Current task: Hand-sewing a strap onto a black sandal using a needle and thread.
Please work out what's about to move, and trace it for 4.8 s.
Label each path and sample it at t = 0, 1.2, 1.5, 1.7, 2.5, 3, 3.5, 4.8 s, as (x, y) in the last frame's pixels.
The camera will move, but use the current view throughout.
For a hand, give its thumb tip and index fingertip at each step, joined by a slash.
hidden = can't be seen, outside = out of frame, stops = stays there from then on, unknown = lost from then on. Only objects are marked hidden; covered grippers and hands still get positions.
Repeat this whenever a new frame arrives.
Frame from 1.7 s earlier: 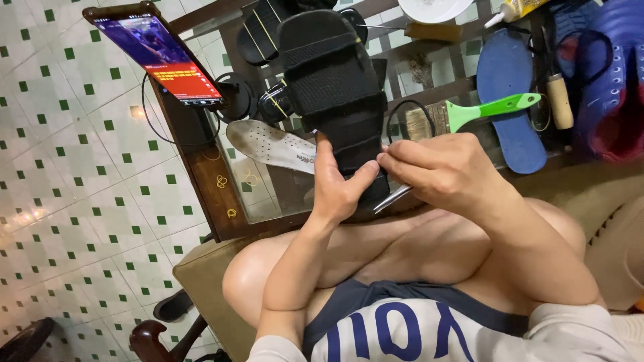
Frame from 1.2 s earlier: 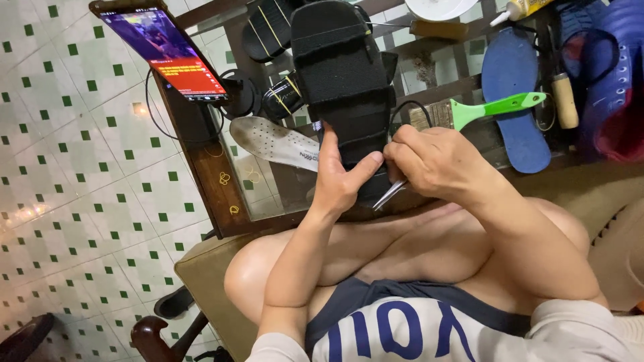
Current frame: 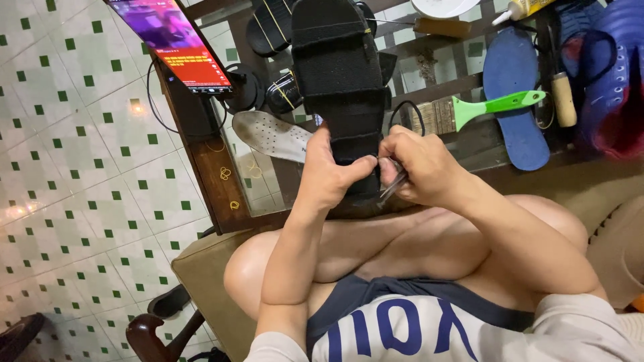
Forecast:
black sandal: (340, 93) (313, 91) (312, 91) (314, 92) (314, 94) (311, 95) (306, 96) (312, 96)
metal tweezers: (392, 187) (390, 149) (395, 156) (394, 159) (391, 167) (399, 157) (394, 155) (385, 151)
left hand: (372, 161)/(359, 129) (361, 160)/(342, 122) (362, 156)/(351, 122) (346, 150)/(347, 123) (374, 162)/(353, 131) (362, 164)/(350, 126) (357, 164)/(346, 128) (369, 159)/(349, 127)
right hand: (378, 161)/(379, 156) (388, 156)/(384, 150) (383, 166)/(383, 164) (388, 169)/(386, 170) (388, 173)/(390, 176) (417, 157)/(417, 156) (408, 152)/(407, 142) (398, 152)/(392, 146)

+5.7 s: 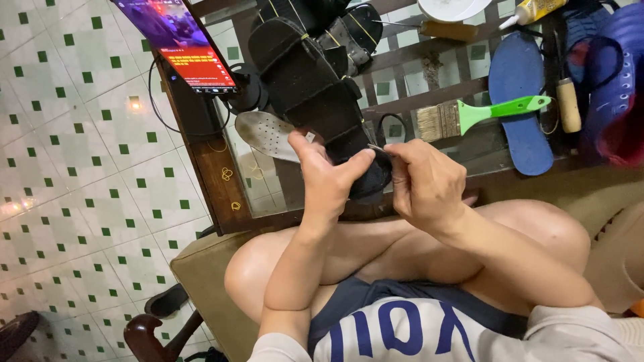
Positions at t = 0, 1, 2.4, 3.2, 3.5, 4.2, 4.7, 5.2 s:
black sandal: (318, 101) (323, 99) (335, 100) (325, 99) (325, 100) (332, 105) stops
metal tweezers: (383, 150) (391, 145) (404, 158) (401, 157) (399, 155) (402, 152) (404, 148) (408, 153)
left hand: (371, 151)/(318, 120) (382, 154)/(370, 139) (376, 154)/(369, 151) (378, 156)/(371, 153) (381, 154)/(374, 151) (389, 158)/(384, 150) (380, 151)/(362, 156) (382, 150)/(351, 153)
right hand: (395, 153)/(386, 145) (403, 147)/(395, 139) (426, 154)/(424, 163) (421, 165)/(421, 169) (419, 161)/(414, 163) (415, 155)/(410, 160) (422, 151)/(419, 166) (435, 159)/(429, 168)

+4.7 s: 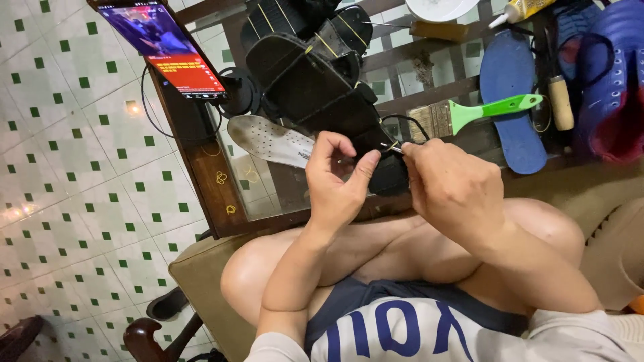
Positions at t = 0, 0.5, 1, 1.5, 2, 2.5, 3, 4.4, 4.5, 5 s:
black sandal: (324, 107) (327, 109) (326, 107) (330, 107) (347, 112) (347, 114) (343, 114) (347, 113) (351, 116) (355, 120)
metal tweezers: (397, 149) (401, 153) (404, 149) (398, 162) (397, 172) (390, 171) (398, 163) (401, 165) (413, 164) (396, 175)
left hand: (374, 151)/(355, 156) (375, 150)/(345, 153) (359, 161)/(342, 145) (359, 169)/(348, 150) (361, 176)/(357, 154) (360, 174)/(355, 149) (358, 175)/(353, 150) (358, 173)/(353, 147) (365, 171)/(357, 150) (360, 179)/(357, 151)
right hand: (415, 151)/(413, 167) (429, 159)/(423, 168) (425, 152)/(418, 143) (414, 162)/(410, 155) (429, 165)/(402, 150) (418, 164)/(409, 163) (425, 163)/(412, 159) (420, 169)/(413, 164) (424, 165)/(413, 162) (412, 172)/(401, 157)

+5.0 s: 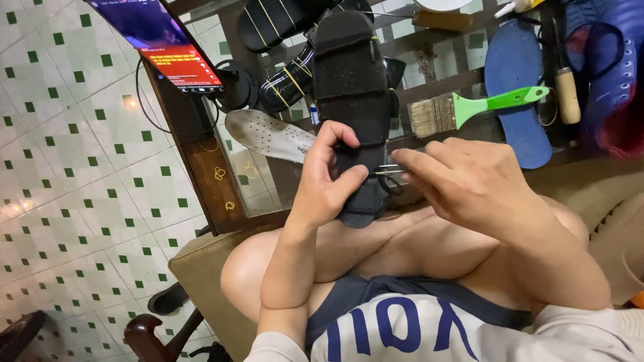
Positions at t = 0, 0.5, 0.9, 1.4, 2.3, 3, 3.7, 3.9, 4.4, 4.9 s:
black sandal: (352, 113) (363, 119) (373, 124) (351, 113) (325, 98) (326, 97) (338, 107) (333, 103) (324, 99) (325, 98)
metal tweezers: (394, 169) (398, 175) (390, 182) (386, 165) (395, 155) (385, 154) (393, 144) (401, 144) (389, 149) (385, 151)
left hand: (358, 173)/(355, 145) (359, 181)/(361, 157) (357, 185)/(362, 161) (358, 167)/(358, 143) (353, 160)/(348, 138) (357, 158)/(353, 139) (360, 159)/(356, 137) (357, 158)/(352, 135) stops
right hand: (411, 166)/(400, 151) (408, 171)/(407, 153) (412, 176)/(409, 169) (409, 157)/(409, 158) (410, 159)/(405, 151) (423, 159)/(399, 145) (420, 144)/(411, 151) (417, 151)/(410, 142) (400, 152)/(396, 141) (398, 150)/(397, 149)

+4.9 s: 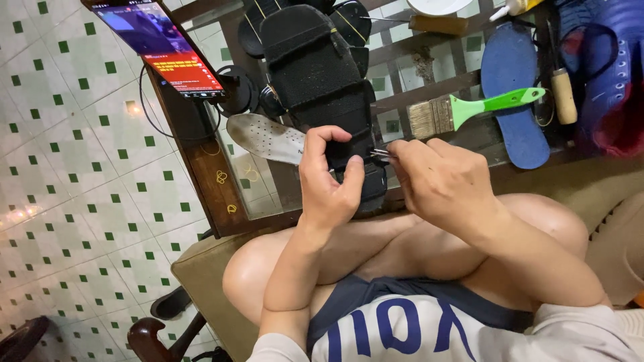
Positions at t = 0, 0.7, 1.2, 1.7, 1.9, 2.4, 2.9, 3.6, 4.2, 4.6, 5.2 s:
black sandal: (325, 103) (338, 110) (333, 106) (341, 109) (338, 107) (332, 106) (332, 106) (348, 109) (345, 111) (349, 111) (357, 123)
metal tweezers: (384, 154) (392, 148) (386, 155) (397, 144) (399, 146) (391, 151) (386, 156) (416, 130) (399, 151) (396, 156) (390, 165)
left hand: (357, 159)/(350, 141) (361, 162)/(357, 140) (359, 161)/(354, 140) (364, 164)/(360, 142) (361, 164)/(356, 141) (359, 160)/(352, 140) (359, 160)/(354, 140) (370, 163)/(366, 140) (365, 163)/(357, 142) (373, 165)/(363, 141) (382, 173)/(361, 147)
right hand: (397, 153)/(396, 152) (421, 145)/(407, 144) (403, 153)/(399, 152) (436, 153)/(409, 137) (428, 142)/(415, 146) (404, 151)/(402, 145) (418, 157)/(395, 149) (436, 127)/(423, 127) (408, 149)/(411, 146) (402, 156)/(406, 153) (409, 149)/(411, 167)

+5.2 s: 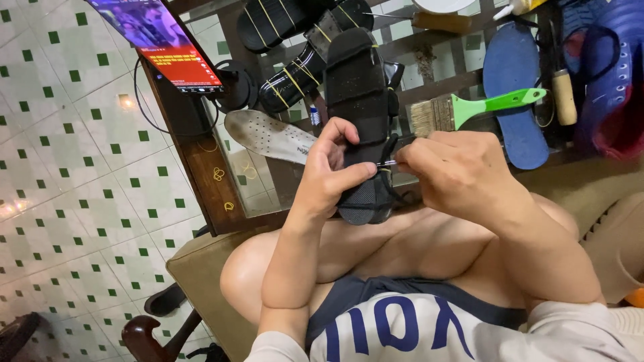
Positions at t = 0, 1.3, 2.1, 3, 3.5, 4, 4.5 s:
black sandal: (358, 121) (353, 116) (359, 120) (311, 94) (302, 94) (317, 94) (330, 99)
metal tweezers: (391, 163) (398, 161) (407, 143) (414, 130) (437, 132) (432, 116) (422, 116)
left hand: (384, 171)/(362, 145) (369, 169)/(351, 140) (385, 164)/(360, 138) (366, 148)/(346, 144) (358, 146)/(335, 136) (358, 145)/(343, 140) (358, 147)/(354, 140)
right hand: (410, 147)/(413, 165) (409, 162)/(410, 155) (419, 136)/(425, 144) (382, 146)/(391, 121) (424, 161)/(434, 129) (396, 124)/(392, 125) (402, 138)/(377, 122)

